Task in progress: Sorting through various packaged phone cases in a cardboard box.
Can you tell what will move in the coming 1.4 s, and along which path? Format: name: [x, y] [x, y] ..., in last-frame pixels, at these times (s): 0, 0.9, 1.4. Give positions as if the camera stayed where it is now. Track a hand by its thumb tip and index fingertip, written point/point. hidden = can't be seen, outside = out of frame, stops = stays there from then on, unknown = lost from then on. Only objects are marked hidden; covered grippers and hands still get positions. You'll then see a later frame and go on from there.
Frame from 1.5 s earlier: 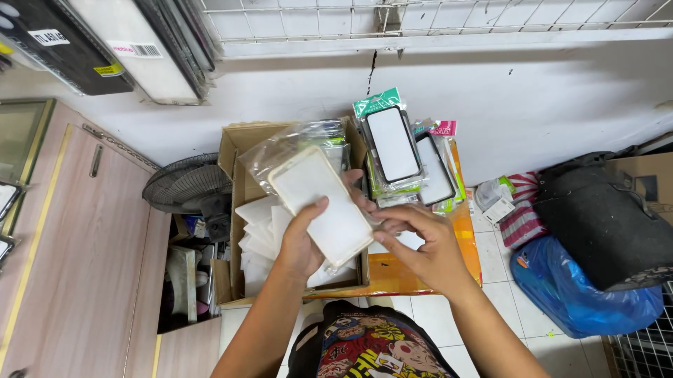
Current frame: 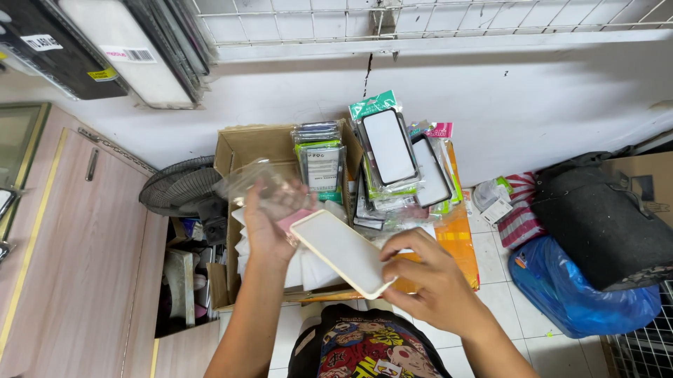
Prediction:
cream-edged clear phone case: [343, 253] [262, 214] [290, 244]
clear plastic sleeve with pink header: [267, 200] [242, 214] [272, 229]
white foam insert: [343, 253] [385, 187] hidden
left hand: [264, 175]/[292, 182] [239, 199]/[263, 191] [272, 231]/[298, 201]
right hand: [382, 299]/[389, 282] [393, 249]/[401, 211] [355, 253]/[357, 248]

